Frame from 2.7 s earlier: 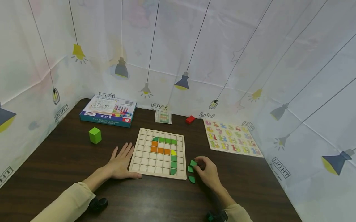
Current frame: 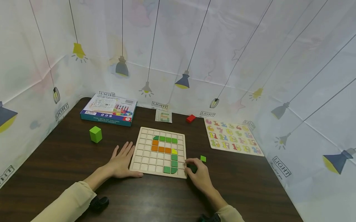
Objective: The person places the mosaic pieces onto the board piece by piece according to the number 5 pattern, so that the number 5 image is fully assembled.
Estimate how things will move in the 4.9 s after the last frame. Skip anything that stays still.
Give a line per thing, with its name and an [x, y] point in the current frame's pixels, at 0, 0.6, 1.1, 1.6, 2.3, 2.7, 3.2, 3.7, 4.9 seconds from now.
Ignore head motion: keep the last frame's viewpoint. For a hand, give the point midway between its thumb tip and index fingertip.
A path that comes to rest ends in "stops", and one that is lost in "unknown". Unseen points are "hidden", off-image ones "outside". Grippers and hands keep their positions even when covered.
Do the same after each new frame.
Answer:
green square tile: [192, 168] [193, 168] [193, 168] [194, 166] [182, 162] [171, 164] [161, 167] stops
right hand: [192, 163] [201, 164] [198, 164] [199, 163] [188, 158] [178, 160] [167, 162] [166, 163] [177, 160]

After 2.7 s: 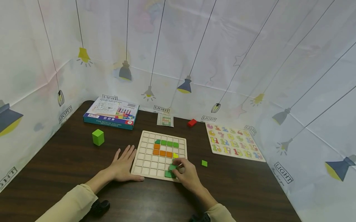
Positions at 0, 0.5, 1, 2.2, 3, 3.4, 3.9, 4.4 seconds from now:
green square tile: [172, 168] [162, 171] stops
right hand: [179, 163] [169, 166] [167, 167] [178, 164] [196, 167] [199, 170] stops

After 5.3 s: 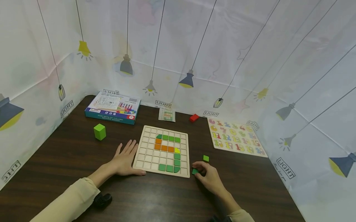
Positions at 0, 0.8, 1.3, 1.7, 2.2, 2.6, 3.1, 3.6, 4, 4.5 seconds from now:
green quarter-circle tile: [195, 171] [193, 169] [182, 164] [172, 162] [161, 164] [156, 165] stops
right hand: [199, 167] [198, 165] [188, 161] [178, 159] [168, 161] [162, 161] [161, 161] [162, 161] [179, 154] [201, 150]

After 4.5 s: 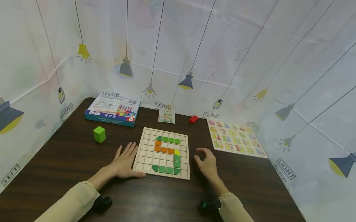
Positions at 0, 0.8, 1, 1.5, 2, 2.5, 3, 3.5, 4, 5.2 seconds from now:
lime green square tile: [206, 160] [206, 160] [206, 159] [206, 159] [202, 157] [187, 154] [170, 156] [158, 159] [156, 160] [156, 161]
right hand: [201, 151] [209, 154] [210, 155] [211, 155] [207, 153] [192, 151] [176, 152] [164, 155] [162, 156] unknown

